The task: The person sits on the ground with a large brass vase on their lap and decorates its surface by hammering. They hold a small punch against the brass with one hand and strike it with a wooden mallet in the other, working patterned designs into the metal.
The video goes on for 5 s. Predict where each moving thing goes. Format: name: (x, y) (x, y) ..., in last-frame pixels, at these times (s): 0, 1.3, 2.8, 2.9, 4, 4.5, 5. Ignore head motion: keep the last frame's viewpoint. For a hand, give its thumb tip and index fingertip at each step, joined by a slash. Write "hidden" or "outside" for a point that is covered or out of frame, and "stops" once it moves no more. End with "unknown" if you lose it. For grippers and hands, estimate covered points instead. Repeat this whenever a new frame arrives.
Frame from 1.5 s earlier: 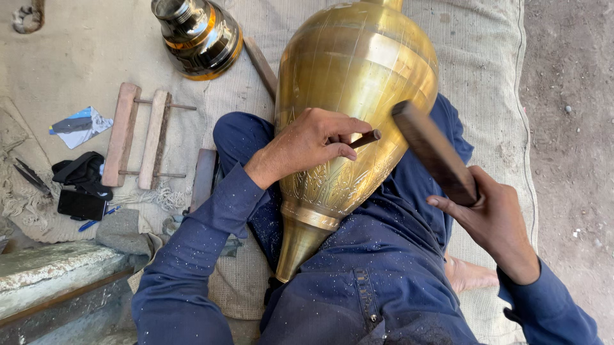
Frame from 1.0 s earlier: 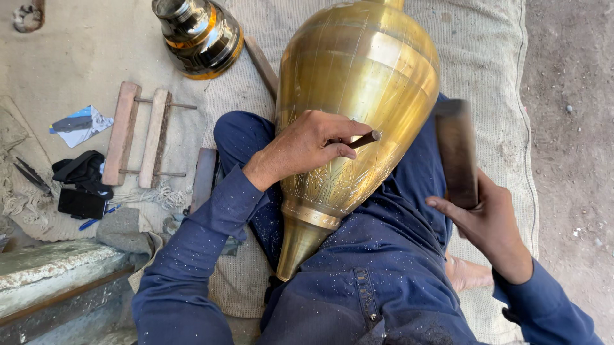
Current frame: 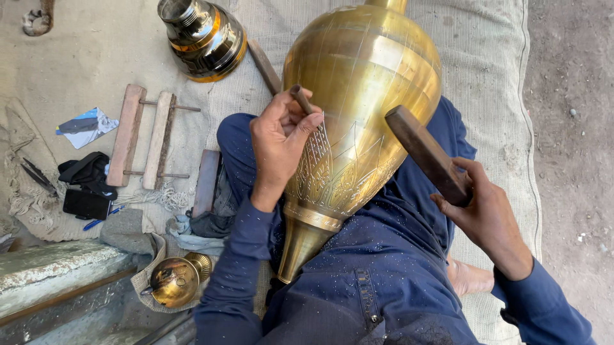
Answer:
small metal punch: (306, 105) (332, 120) (335, 128) (334, 126) (337, 132) (337, 133) (337, 139)
dark wooden mallet stick: (431, 158) (448, 105) (448, 122) (419, 100) (429, 110) (436, 117) (448, 137)
left hand: (321, 115)/(310, 91) (346, 124)/(332, 99) (347, 135)/(334, 108) (346, 135)/(334, 108) (348, 140)/(336, 116) (348, 142)/(336, 119) (349, 144)/(338, 134)
right hand: (431, 199)/(454, 161) (412, 117)/(388, 75) (408, 137)/(389, 88) (408, 131)/(391, 82) (406, 139)/(393, 81) (407, 152)/(398, 91) (411, 158)/(392, 107)

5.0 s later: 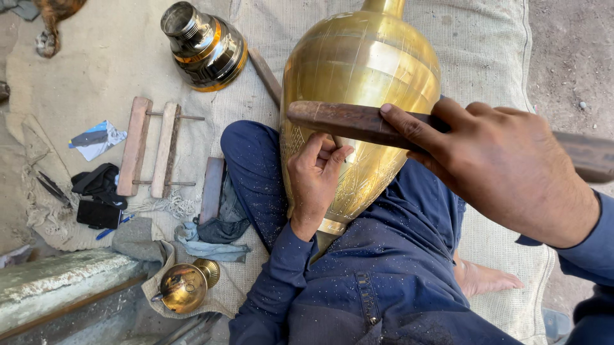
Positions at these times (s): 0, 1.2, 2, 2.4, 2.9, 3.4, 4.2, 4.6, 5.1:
small metal punch: (339, 142) (339, 147) (338, 149) (324, 125) (329, 125) (331, 128) (330, 132) (329, 134) (329, 137)
dark wooden mallet stick: (449, 136) (419, 130) (452, 142) (452, 101) (438, 102) (437, 96) (440, 114) (427, 109) (441, 114)
left hand: (351, 147)/(340, 137) (351, 154)/(339, 133) (347, 154)/(337, 137) (336, 132)/(321, 105) (341, 130)/(328, 111) (342, 134)/(328, 110) (341, 140)/(326, 117) stops
right hand: (412, 159)/(391, 108) (406, 161)/(393, 105) (422, 170)/(408, 117) (426, 117)/(411, 71) (399, 119)/(365, 79) (398, 115)/(369, 75) (400, 128)/(375, 85) (398, 131)/(376, 88) (399, 135)/(371, 90)

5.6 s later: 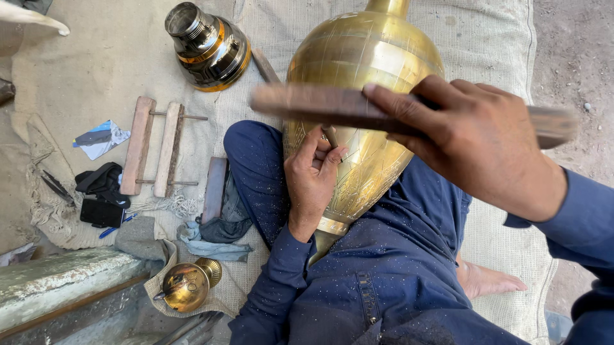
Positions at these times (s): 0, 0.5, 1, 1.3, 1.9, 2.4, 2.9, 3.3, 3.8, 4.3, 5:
small metal punch: (333, 141) (334, 141) (336, 146) (335, 151) (335, 150) (335, 155) (335, 155) (335, 154) (334, 114) stops
dark wooden mallet stick: (414, 113) (404, 115) (439, 134) (435, 134) (446, 140) (442, 143) (421, 135) (460, 149) (455, 101) (459, 73) (468, 85)
left hand: (345, 148)/(332, 126) (345, 151)/(332, 127) (346, 152)/(336, 134) (346, 155)/(338, 141) (345, 158)/(334, 136) (345, 158)/(336, 153) (344, 163)/(334, 141) (344, 162)/(333, 147) (345, 122)/(331, 95) (349, 123)/(337, 95) (349, 126)/(334, 99)
right hand: (392, 141)/(373, 92) (402, 146)/(379, 86) (407, 154)/(385, 107) (406, 160)/(378, 111) (409, 162)/(391, 115) (413, 169)/(387, 123) (413, 170)/(397, 111) (427, 172)/(411, 123) (439, 116)/(435, 61) (458, 101)/(430, 42) (468, 117)/(444, 63)

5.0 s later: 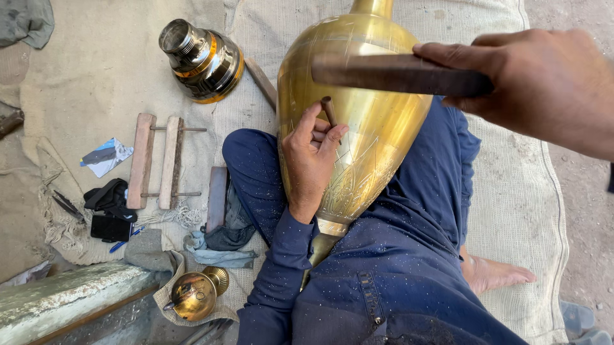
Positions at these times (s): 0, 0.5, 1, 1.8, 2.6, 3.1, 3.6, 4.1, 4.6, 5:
small metal punch: (332, 117) (333, 121) (333, 122) (334, 126) (335, 129) (335, 133) (335, 135) (335, 137) stops
dark wooden mallet stick: (459, 79) (447, 77) (450, 84) (446, 85) (460, 99) (441, 98) (451, 105) (461, 106) (449, 104) (461, 111)
left hand: (344, 127)/(328, 101) (345, 128)/(330, 104) (345, 131)/(333, 106) (347, 135)/(333, 111) (347, 138)/(333, 113) (347, 142)/(333, 118) (346, 143)/(332, 119) (346, 145)/(334, 126) (347, 148)/(333, 128) (346, 150)/(333, 126)
right hand: (462, 110)/(433, 59) (431, 114)/(409, 39) (454, 119)/(427, 57) (434, 123)/(414, 48) (456, 136)/(431, 80) (436, 136)/(418, 64) (454, 140)/(427, 83) (460, 138)/(427, 92) (440, 144)/(422, 82) (457, 147)/(426, 98)

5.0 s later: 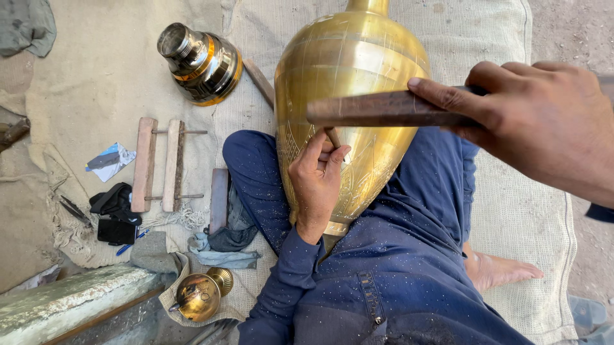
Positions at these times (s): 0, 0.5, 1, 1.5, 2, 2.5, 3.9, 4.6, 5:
small metal punch: (336, 140) (336, 145) (338, 146) (300, 137) (363, 118) (368, 122) (366, 122) stops
dark wooden mallet stick: (460, 105) (442, 104) (441, 108) (455, 158) (444, 169) (509, 123) (442, 144) (446, 133) (442, 139)
left hand: (346, 148)/(332, 125) (346, 151)/(334, 133) (350, 153)/(338, 135) (314, 141)/(299, 124) (364, 136)/(374, 100) (366, 137)/(382, 104) (362, 138)/(379, 106) (359, 143)/(373, 111) (358, 144)/(373, 112)
right hand: (458, 142)/(425, 94) (445, 141)/(421, 76) (451, 142)/(429, 72) (463, 184)/(474, 119) (419, 195)/(435, 178) (447, 164)/(461, 156) (442, 180)/(467, 162) (441, 181)/(465, 166) (443, 183)/(467, 167)

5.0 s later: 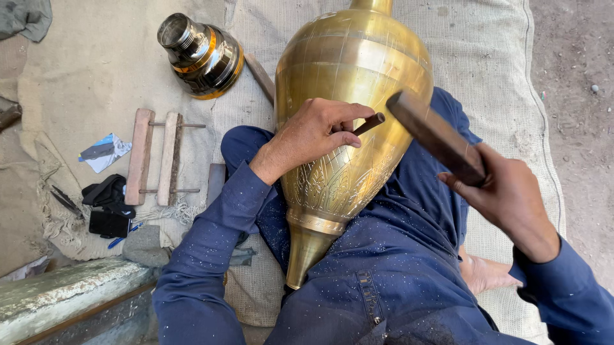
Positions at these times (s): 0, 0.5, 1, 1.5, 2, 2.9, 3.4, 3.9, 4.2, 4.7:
small metal punch: (366, 127) (362, 130) (360, 131) (358, 132) (357, 133) (353, 137) (350, 139) (347, 141) (346, 142) (313, 113)
dark wooden mallet stick: (441, 142) (450, 139) (474, 139) (460, 139) (428, 152) (425, 155) (431, 147) (456, 140) (444, 146) (429, 164)
left hand: (358, 144)/(374, 113) (356, 147)/(372, 114) (356, 145)/(371, 115) (353, 147)/(368, 117) (351, 148)/(367, 119) (350, 153)/(362, 121) (349, 154)/(361, 125) (346, 157)/(356, 127) (345, 157)/(356, 130) (321, 126)/(320, 105)
right hand: (441, 186)/(465, 171) (435, 187)/(458, 166) (437, 182)/(456, 162) (435, 185)/(457, 151) (431, 193)/(462, 169) (433, 196)/(463, 172) (433, 197)/(460, 167) (434, 193)/(457, 162) (432, 196)/(465, 168) (418, 209)/(445, 163)

